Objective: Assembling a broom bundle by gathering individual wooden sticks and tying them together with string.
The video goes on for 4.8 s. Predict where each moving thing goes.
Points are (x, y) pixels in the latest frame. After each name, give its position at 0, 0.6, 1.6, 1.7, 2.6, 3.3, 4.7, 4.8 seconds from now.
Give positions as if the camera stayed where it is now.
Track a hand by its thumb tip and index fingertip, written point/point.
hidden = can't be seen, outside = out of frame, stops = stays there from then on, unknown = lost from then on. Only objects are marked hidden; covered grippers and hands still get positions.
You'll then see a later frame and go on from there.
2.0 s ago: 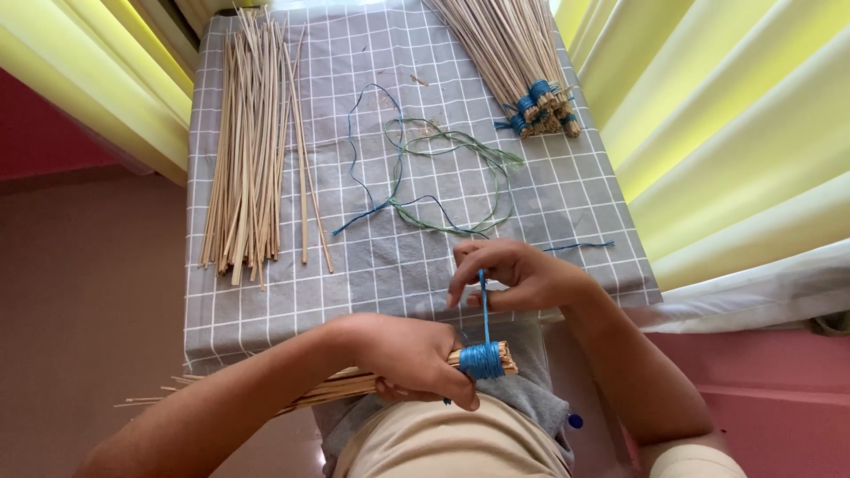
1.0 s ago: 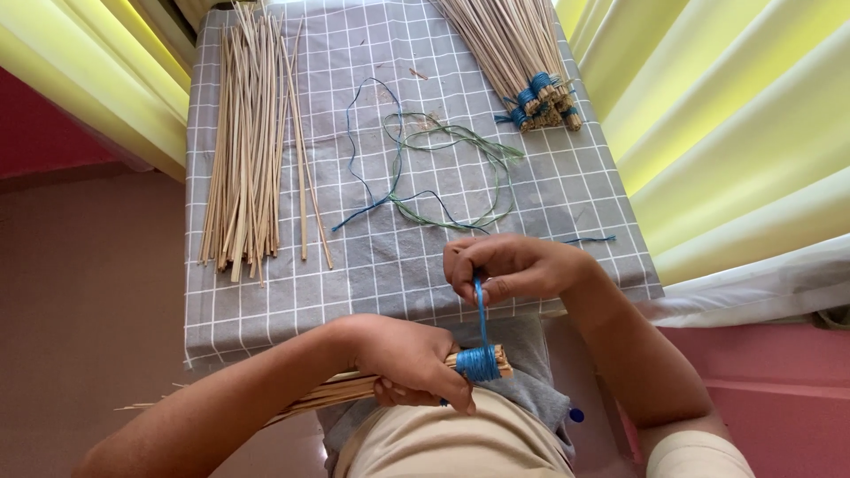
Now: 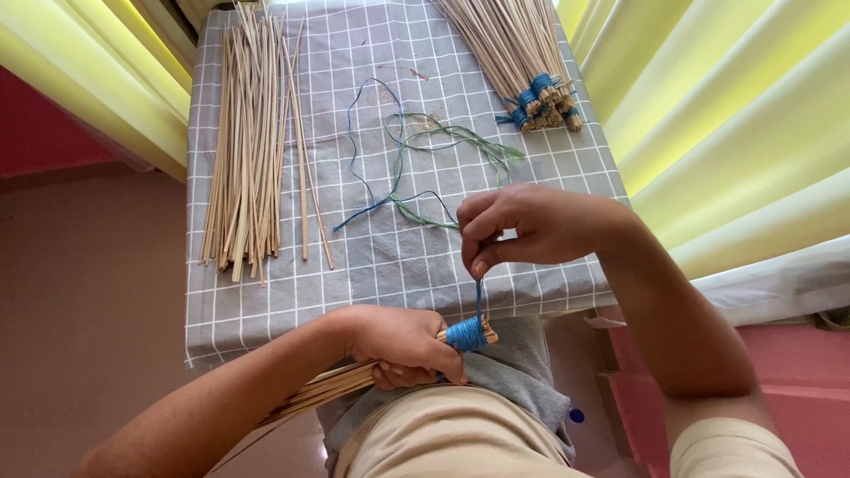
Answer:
bundle of thin wooden sticks: (313, 393) (248, 345) (217, 292) (217, 293) (289, 320) (288, 316) (273, 316) (273, 316)
blue binding string: (466, 329) (424, 281) (396, 209) (401, 217) (451, 236) (450, 242) (464, 275) (462, 273)
left hand: (470, 385)/(422, 373) (413, 306)/(386, 317) (378, 236)/(368, 247) (383, 248)/(374, 258) (445, 266)/(430, 281) (442, 267)/(426, 277) (424, 278)/(421, 287) (420, 275)/(421, 284)
right hand: (469, 270)/(474, 278) (483, 285)/(493, 284) (445, 276)/(435, 271) (440, 295)/(433, 283) (469, 260)/(457, 253) (479, 291)/(468, 299) (476, 260)/(462, 264) (475, 264)/(460, 267)

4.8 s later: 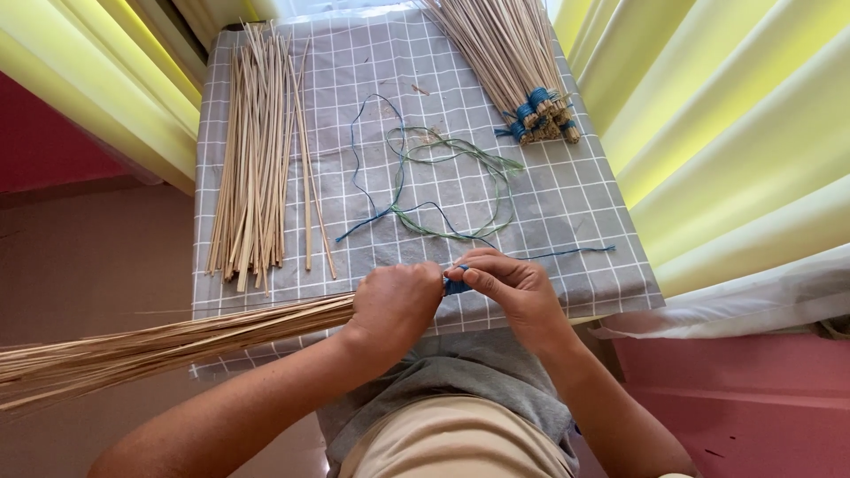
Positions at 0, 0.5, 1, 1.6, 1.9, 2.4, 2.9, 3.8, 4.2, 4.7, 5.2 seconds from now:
bundle of thin wooden sticks: (272, 324) (271, 325) (273, 325) (273, 322) (274, 318) (295, 317) (310, 313) (325, 303) (333, 299) stops
blue binding string: (456, 281) (456, 283) (455, 279) (452, 270) (454, 265) (465, 258) (465, 256) (485, 250) (486, 249) (479, 240) (475, 243)
left hand: (416, 285)/(418, 293) (422, 290)/(419, 298) (422, 288)/(421, 290) (471, 311)/(424, 276) (449, 237)/(439, 261) (447, 282)/(461, 246) (459, 256)/(455, 253) (474, 243)/(484, 238) (472, 244)/(486, 235) (477, 242)/(481, 240) (475, 238)/(477, 229)
right hand: (467, 273)/(453, 276) (461, 280)/(468, 237) (458, 264)/(453, 251) (454, 251)/(454, 240) (459, 243)/(459, 236) (463, 235)/(464, 230) (463, 238)/(461, 232) (475, 223)/(472, 219) (480, 226)/(475, 221) (469, 227)/(468, 217) (483, 243)/(481, 235)

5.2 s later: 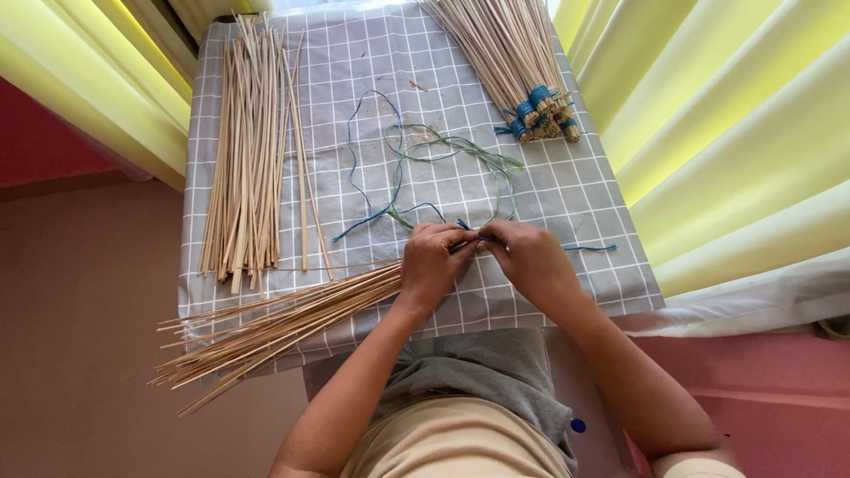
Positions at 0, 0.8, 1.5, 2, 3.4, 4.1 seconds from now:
right hand: (484, 243)/(482, 235) (497, 223)/(505, 205) (484, 233)/(485, 232) (482, 242)/(475, 232) (485, 249)/(486, 243) (481, 241)/(477, 237)

